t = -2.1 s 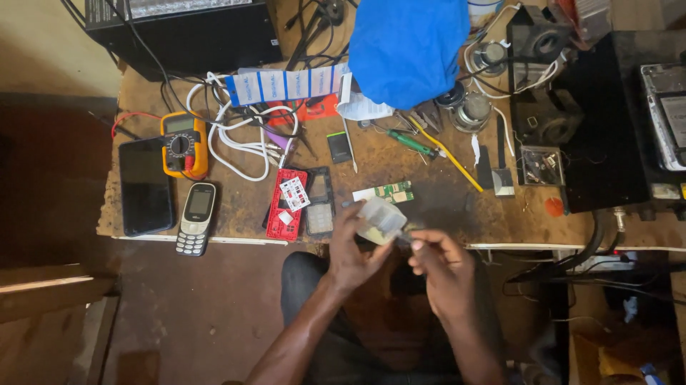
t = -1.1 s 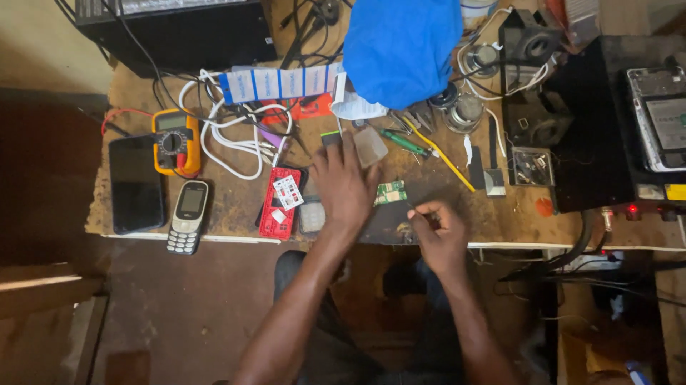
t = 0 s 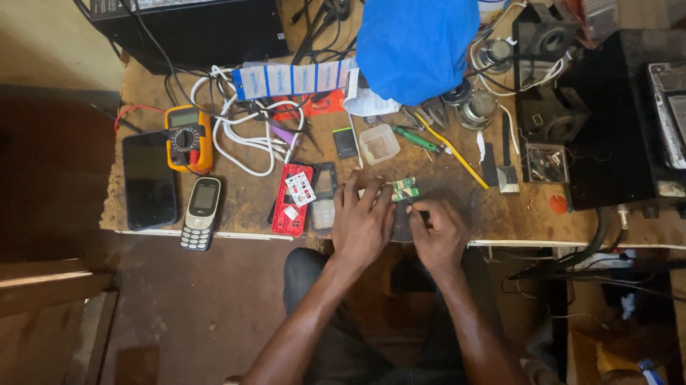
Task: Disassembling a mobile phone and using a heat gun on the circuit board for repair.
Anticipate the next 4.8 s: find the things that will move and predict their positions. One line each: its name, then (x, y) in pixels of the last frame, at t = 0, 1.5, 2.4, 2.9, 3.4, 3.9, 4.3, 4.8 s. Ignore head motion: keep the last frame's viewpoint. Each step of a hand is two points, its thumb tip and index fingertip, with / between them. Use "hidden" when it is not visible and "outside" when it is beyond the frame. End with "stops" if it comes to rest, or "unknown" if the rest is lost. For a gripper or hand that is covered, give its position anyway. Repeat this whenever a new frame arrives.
metal tweezers: (411, 203) (440, 224) (415, 219) (414, 205) (414, 205) (414, 221) (417, 205) (415, 220)
right hand: (411, 207)/(413, 208) (450, 204)/(454, 202) (419, 210)/(420, 212) (416, 209)/(418, 208) (414, 211)/(417, 211) (417, 214)/(420, 217) stops

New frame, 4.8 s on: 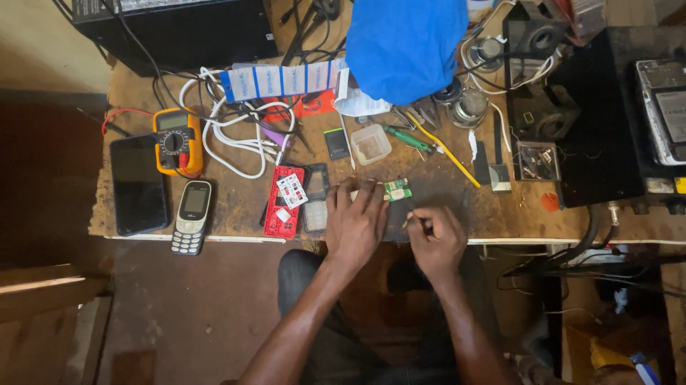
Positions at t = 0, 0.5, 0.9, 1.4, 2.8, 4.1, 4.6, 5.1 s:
metal tweezers: (408, 220) (408, 207) (410, 218) (403, 202) (405, 207) (424, 156) hidden hidden
left hand: (387, 199)/(382, 183) (387, 200)/(381, 183) (387, 199)/(382, 184) (386, 200)/(382, 185) (386, 199)/(382, 184) (393, 208)/(389, 191) (408, 210)/(406, 192) (526, 263)/(524, 246)
right hand: (413, 213)/(414, 216) (409, 213)/(411, 214) (414, 212)/(414, 211) (403, 210)/(403, 208) (403, 214)/(405, 218) (421, 174)/(414, 167) (478, 226)/(476, 216) (540, 233)/(518, 226)

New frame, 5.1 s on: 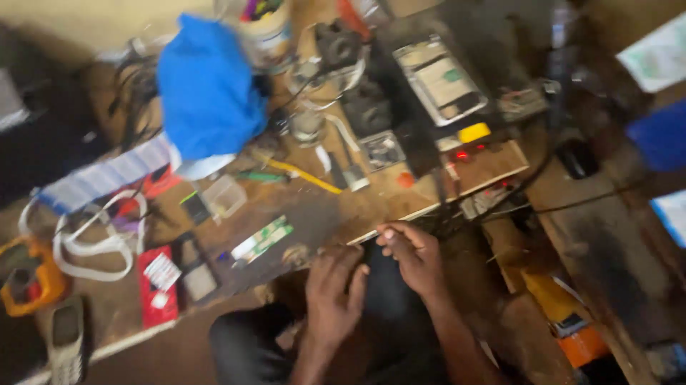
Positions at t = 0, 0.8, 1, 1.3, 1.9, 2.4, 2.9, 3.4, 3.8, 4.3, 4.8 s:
left hand: (364, 267)/(361, 252) (395, 238)/(398, 230) (401, 232)/(403, 222) (410, 228)/(414, 216) stops
right hand: (390, 232)/(379, 229) (476, 158)/(470, 158) (504, 159)/(497, 158) (484, 170)/(493, 163) (495, 170)/(505, 167) (502, 166)/(505, 165) (498, 161)/(510, 165) (517, 164)/(519, 162) (486, 170)/(525, 158) (485, 169)/(522, 159) (570, 152)/(555, 150)

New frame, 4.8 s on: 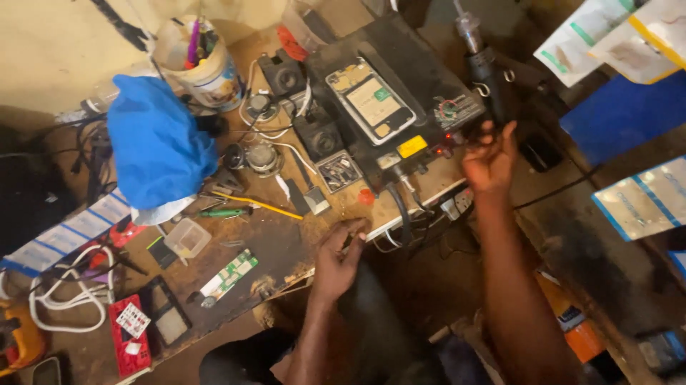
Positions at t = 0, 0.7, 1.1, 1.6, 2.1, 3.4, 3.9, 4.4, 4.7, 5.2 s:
black hot air gun with hose: (483, 70) (375, 189) (221, 284) (168, 296) (162, 286) (121, 303) (126, 297) stops
left hand: (364, 234)/(367, 223) (343, 239)/(349, 229) (310, 312)/(315, 298) (267, 308)/(267, 292) (269, 302)/(265, 286) (271, 310)/(267, 294) (274, 309)/(268, 294) (287, 310)/(276, 291) stops
right hand: (513, 123)/(499, 124) (439, 201)/(432, 171) (269, 281)/(289, 248) (226, 284)/(242, 247) (209, 271)/(232, 239) (175, 291)/(188, 260) (177, 286)/(189, 255) stops

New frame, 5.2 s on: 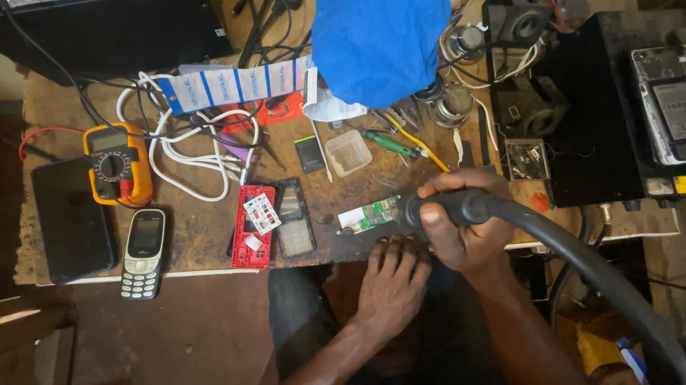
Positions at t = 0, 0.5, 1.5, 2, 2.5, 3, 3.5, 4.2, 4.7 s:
right hand: (426, 210)/(446, 181) (428, 207)/(449, 177) (424, 208)/(442, 180) (425, 212)/(445, 182) (429, 211)/(446, 181) (430, 210)/(448, 179) (436, 205)/(454, 177) (438, 202)/(457, 176) (432, 205)/(453, 178)

